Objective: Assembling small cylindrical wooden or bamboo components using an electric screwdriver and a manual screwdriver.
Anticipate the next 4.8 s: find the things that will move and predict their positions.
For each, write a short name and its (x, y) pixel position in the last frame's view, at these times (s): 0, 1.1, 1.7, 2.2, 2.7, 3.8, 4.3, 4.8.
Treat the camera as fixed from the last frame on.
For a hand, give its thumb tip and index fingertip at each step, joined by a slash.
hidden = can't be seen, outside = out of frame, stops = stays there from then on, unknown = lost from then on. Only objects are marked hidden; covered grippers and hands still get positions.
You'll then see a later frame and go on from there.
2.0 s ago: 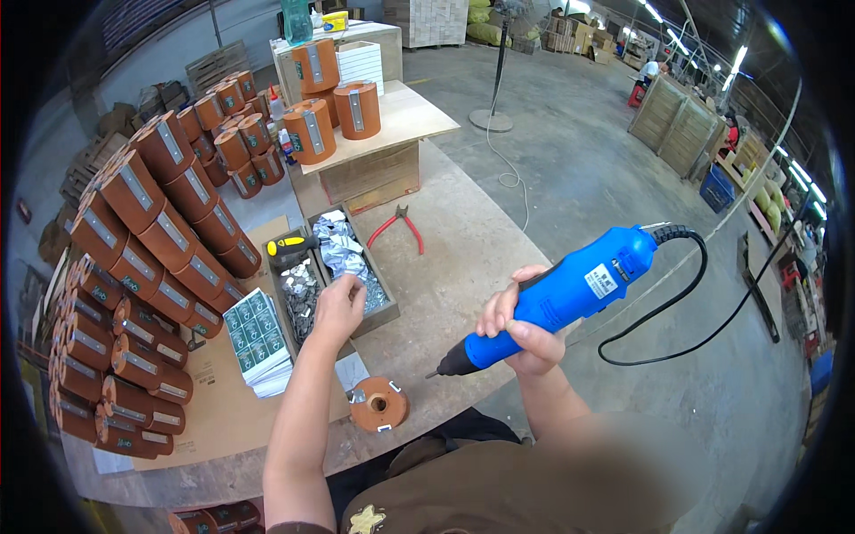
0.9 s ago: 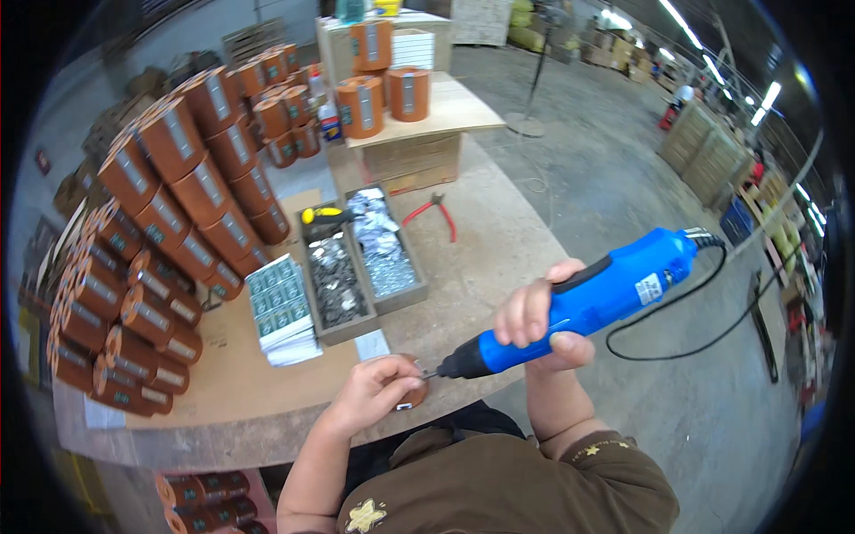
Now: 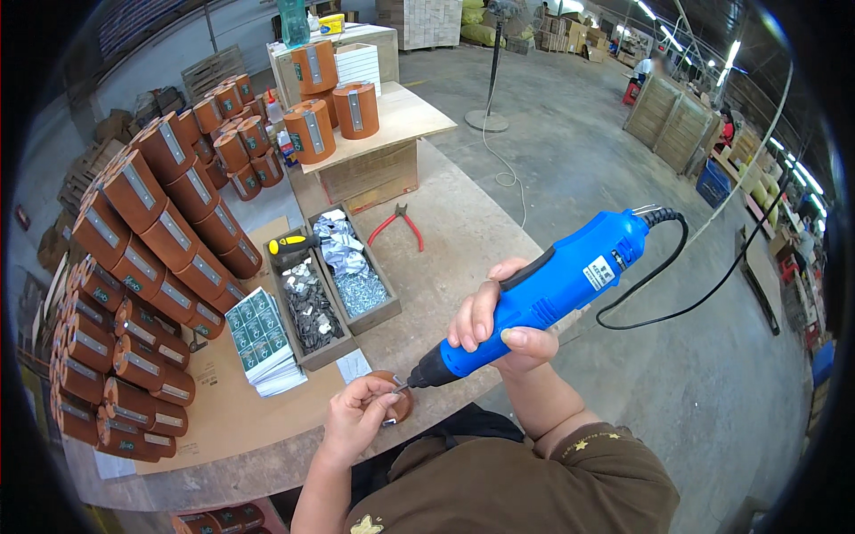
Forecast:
blue electric screwdriver: (541, 294) (542, 298) (546, 303) (548, 307) (543, 300) (571, 297) stops
small metal screw: (397, 390) (404, 400) (403, 397) (404, 397) (411, 404) (416, 416) stops
left hand: (389, 394)/(390, 391) (401, 406)/(401, 401) (397, 402)/(395, 401) (399, 401)/(397, 400) (408, 409)/(404, 406) (414, 420)/(412, 419) stops
right hand: (517, 337)/(497, 260) (525, 343)/(502, 264) (515, 359)/(500, 275) (511, 364)/(502, 278) (519, 346)/(499, 271) (535, 363)/(513, 283) (539, 358)/(517, 287) (535, 358)/(515, 291)

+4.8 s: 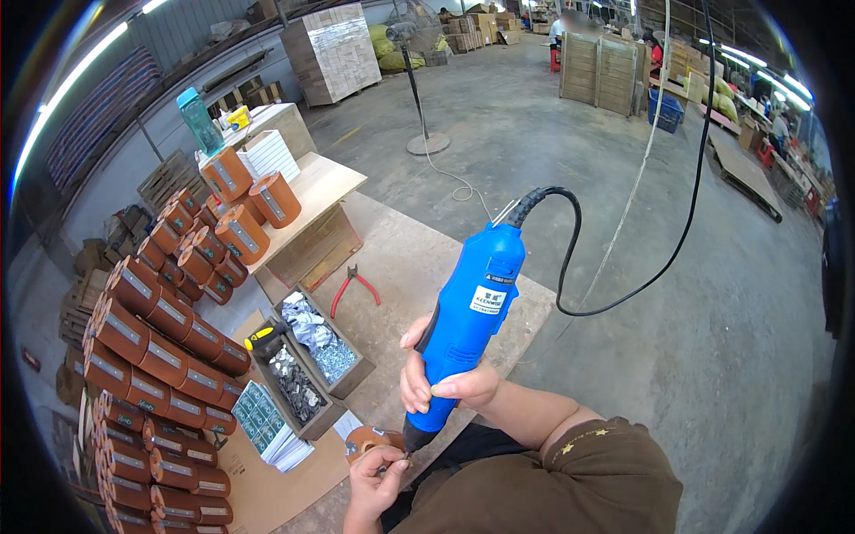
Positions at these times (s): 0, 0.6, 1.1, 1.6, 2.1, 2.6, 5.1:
blue electric screwdriver: (465, 324) (454, 332) (451, 330) (447, 328) (455, 327) (462, 324) hidden

